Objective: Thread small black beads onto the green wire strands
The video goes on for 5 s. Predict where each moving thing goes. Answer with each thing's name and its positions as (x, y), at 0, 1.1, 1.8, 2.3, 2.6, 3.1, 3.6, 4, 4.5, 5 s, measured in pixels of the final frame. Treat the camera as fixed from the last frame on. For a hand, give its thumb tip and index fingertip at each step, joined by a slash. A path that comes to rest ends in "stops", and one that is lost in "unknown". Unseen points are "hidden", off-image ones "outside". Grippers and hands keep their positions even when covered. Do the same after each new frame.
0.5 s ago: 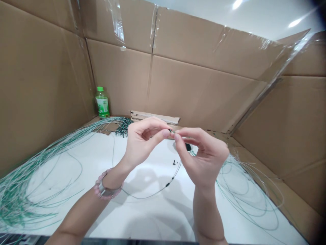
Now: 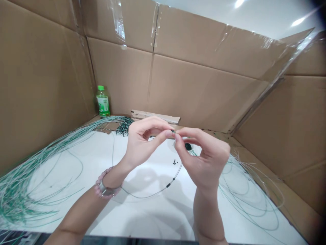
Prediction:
thin green wire strand: (150, 196) (149, 197) (169, 191) (171, 191) (167, 192) (160, 195) (158, 197) (158, 198) (158, 197) (156, 194)
small black bead: (173, 131) (179, 151) (187, 180) (187, 181) (185, 181) hidden hidden hidden hidden hidden
small black bead: hidden hidden hidden hidden hidden (173, 131) (176, 137) (177, 138) (177, 139) (175, 133)
right hand: (179, 137)/(176, 138) (177, 140)/(175, 137) (186, 137)/(188, 140) (187, 136)/(188, 140) (187, 136)/(187, 138) (184, 137)/(184, 139) (179, 142)/(181, 145) (179, 144)/(182, 146) (180, 144)/(181, 145) (178, 140)/(179, 142)

